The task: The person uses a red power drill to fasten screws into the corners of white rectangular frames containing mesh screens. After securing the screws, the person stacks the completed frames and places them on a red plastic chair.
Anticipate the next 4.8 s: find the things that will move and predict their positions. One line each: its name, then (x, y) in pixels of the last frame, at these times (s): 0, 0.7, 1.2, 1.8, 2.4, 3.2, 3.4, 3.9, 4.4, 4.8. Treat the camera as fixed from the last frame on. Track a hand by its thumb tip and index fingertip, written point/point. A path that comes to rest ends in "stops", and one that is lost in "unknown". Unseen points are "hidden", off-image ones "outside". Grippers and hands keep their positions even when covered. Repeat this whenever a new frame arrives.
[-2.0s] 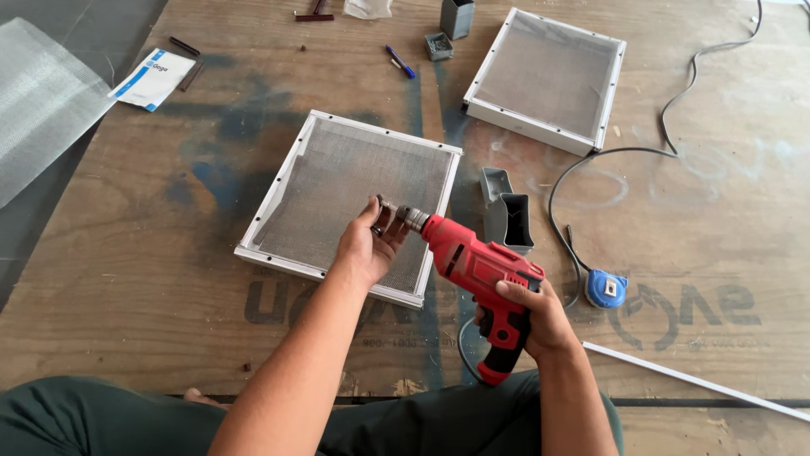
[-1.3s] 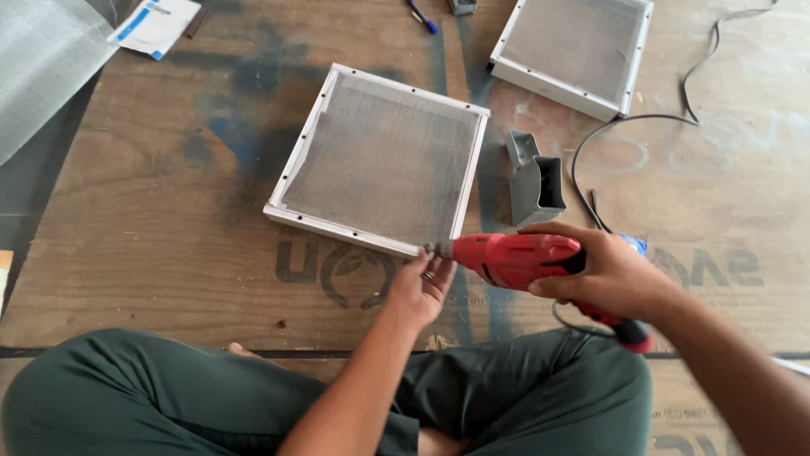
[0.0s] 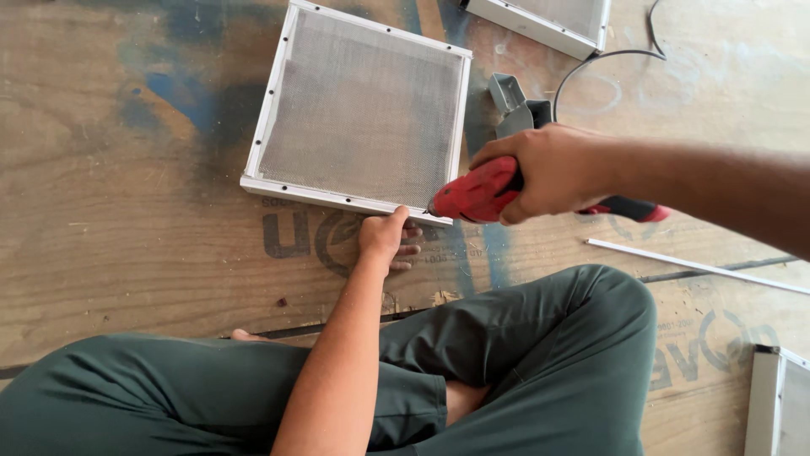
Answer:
red power drill: (487, 190) (497, 189) (504, 177) (514, 183) (518, 186) (511, 182) (505, 180) (505, 167) (586, 123) (616, 130)
white square frame with mesh screen: (361, 111) (379, 107) (388, 100) (398, 99) (405, 101) (405, 98) (403, 96) (398, 88) (389, 91) (389, 86)
left hand: (406, 210)/(413, 226) (426, 206)/(431, 222) (433, 198)/(438, 213) (440, 197)/(443, 210) (446, 199)/(448, 217) (437, 197)/(439, 213) (434, 194)/(435, 212) (422, 191)/(425, 208) (440, 201)/(432, 216) (458, 166)/(441, 168)
right hand: (505, 225)/(481, 166) (523, 223)/(489, 166) (534, 210)/(497, 159) (548, 211)/(501, 162) (563, 206)/(507, 170) (549, 199)/(497, 167) (545, 198)/(494, 167) (538, 191)/(510, 145) (613, 128)/(590, 124) (643, 148)/(608, 126)

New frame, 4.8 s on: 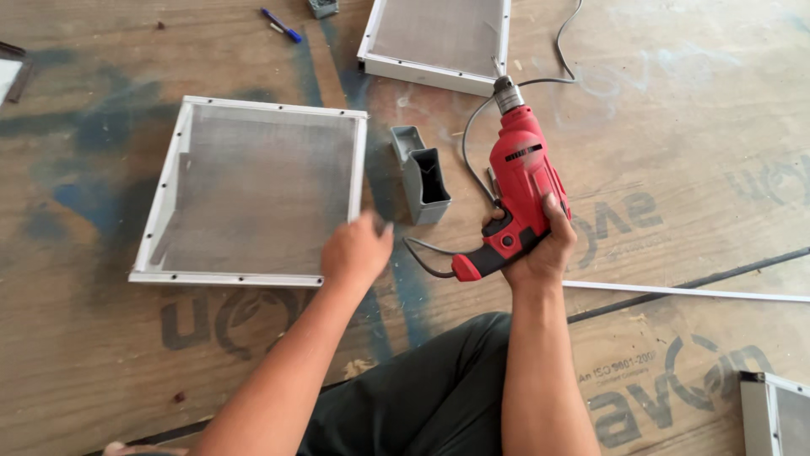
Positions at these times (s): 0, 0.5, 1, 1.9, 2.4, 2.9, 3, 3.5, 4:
red power drill: (524, 180) (504, 176) (505, 169) (501, 173) (494, 181) (467, 200) (462, 202) (437, 235) (390, 274)
white square frame with mesh screen: (257, 193) (257, 193) (257, 193) (244, 193) (190, 231) (189, 238) (204, 223) (216, 215) (216, 215)
left hand: (390, 231)/(376, 234) (405, 195)/(407, 177) (406, 182)/(410, 178) (377, 251)/(380, 246) (238, 357)/(252, 343) (66, 289)/(57, 283) (82, 262)/(79, 254) (237, 247)/(249, 247) (255, 264)/(266, 262)
right hand: (551, 196)/(520, 174) (530, 192)/(498, 172) (530, 186)/(499, 166) (528, 186)/(502, 168) (519, 192)/(492, 176) (494, 208)/(473, 194) (488, 213)/(466, 202) (465, 247)/(442, 217) (410, 288)/(393, 248)

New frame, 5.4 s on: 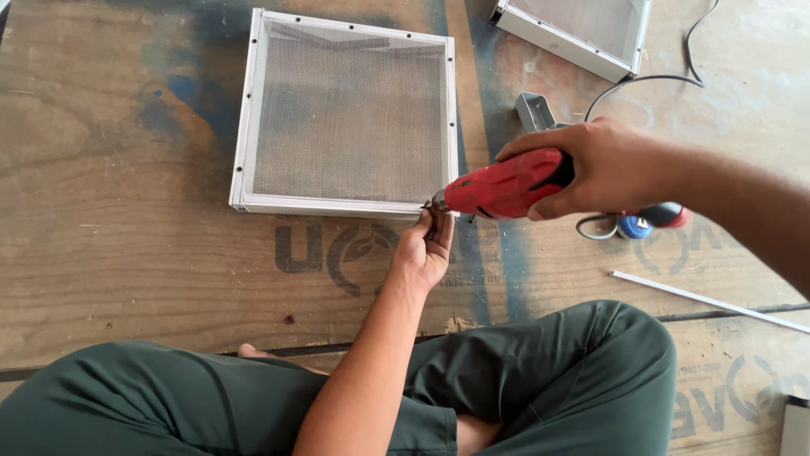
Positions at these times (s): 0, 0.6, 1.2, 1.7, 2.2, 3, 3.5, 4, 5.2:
red power drill: (513, 186) (505, 174) (476, 177) (476, 180) (479, 174) (485, 175) (485, 173) (483, 173) (523, 168)
white square frame with mesh screen: (348, 114) (352, 113) (359, 114) (360, 113) (362, 111) (367, 110) stops
left hand: (425, 210)/(432, 206) (405, 206)/(422, 226) (411, 203)/(419, 227) (415, 205)/(424, 228) (421, 201)/(427, 223) (423, 200)/(431, 223) (425, 199)/(431, 222) (425, 201)/(433, 222) (429, 201)/(438, 225)
right hand: (530, 221)/(504, 156) (525, 213)/(494, 150) (513, 207)/(473, 152) (512, 209)/(472, 158) (516, 203)/(477, 154) (522, 206)/(482, 158) (526, 196)/(480, 152) (524, 193)/(474, 154) (551, 202)/(524, 140)

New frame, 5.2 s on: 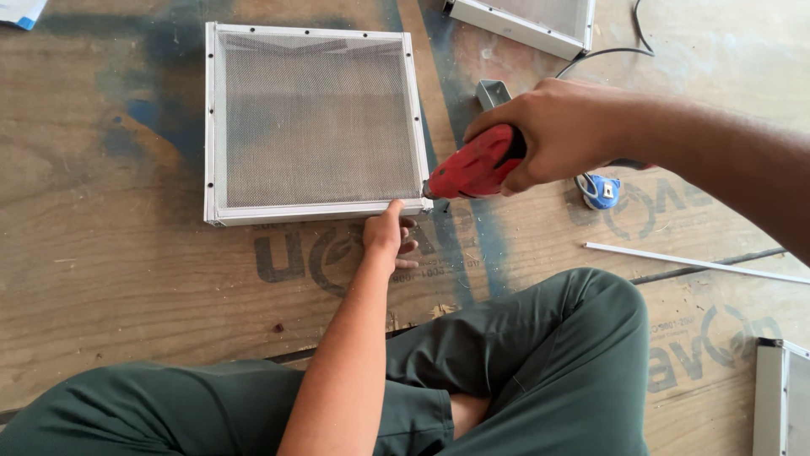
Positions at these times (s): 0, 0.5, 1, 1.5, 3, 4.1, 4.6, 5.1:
red power drill: (481, 165) (468, 168) (458, 170) (447, 177) (428, 175) (554, 225) stops
white square frame with mesh screen: (314, 123) (316, 123) (315, 124) (314, 119) (307, 124) (288, 136) (305, 133) (309, 133)
left hand: (401, 201)/(413, 224) (412, 203)/(416, 225) (410, 201)/(409, 222) (407, 187)/(405, 206) (402, 196)/(396, 213) (381, 226)/(375, 246) (398, 213)/(390, 234) (405, 209)/(398, 227)
right hand: (511, 197)/(479, 137) (500, 196)/(465, 143) (490, 195)/(454, 150) (473, 205)/(452, 164) (449, 194)/(447, 179) (481, 221)/(488, 217) (406, 214)/(412, 217) (407, 212)/(410, 218)

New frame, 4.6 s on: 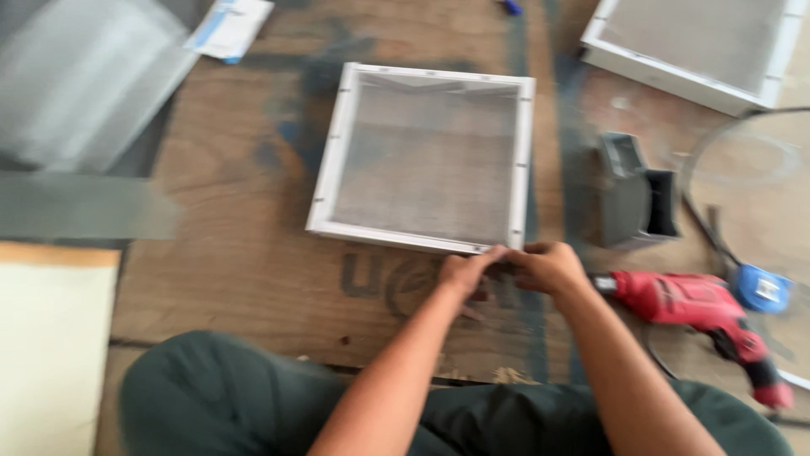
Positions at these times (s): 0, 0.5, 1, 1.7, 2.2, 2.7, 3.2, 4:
left hand: (502, 250)/(489, 269) (510, 248)/(499, 264) (510, 254)/(497, 267) (499, 245)/(490, 261) (475, 238)/(473, 260) (456, 243)/(459, 259) (455, 245)/(452, 273) (464, 254)/(463, 278)
right hand: (510, 253)/(516, 257) (512, 251)/(513, 257) (508, 258)/(510, 265) (502, 249)/(513, 251) (558, 236)/(558, 229) (540, 227)/(541, 224) (526, 182)/(537, 188) (535, 170)/(556, 151)

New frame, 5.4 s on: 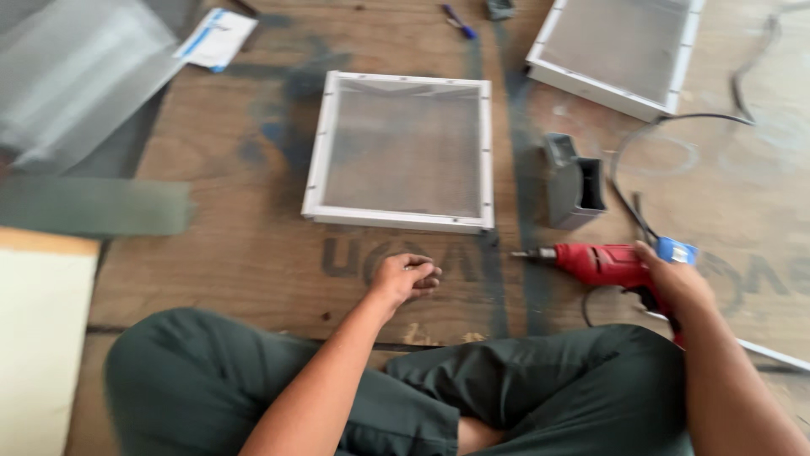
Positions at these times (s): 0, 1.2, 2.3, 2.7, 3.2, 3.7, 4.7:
red power drill: (614, 269) (475, 265) (504, 226) (490, 216) (460, 189) (447, 184) (455, 175)
left hand: (429, 263)/(433, 261) (358, 214)/(369, 208) (436, 234)/(443, 233) (434, 235)/(442, 231) (424, 235)/(443, 242) (417, 224)/(429, 244) (422, 227)/(431, 243)
right hand: (632, 238)/(654, 271) (500, 291)/(486, 247) (518, 255)/(522, 200) (509, 253)/(507, 196) (479, 225)/(480, 183) (472, 217)/(459, 175) (474, 196)/(472, 179)

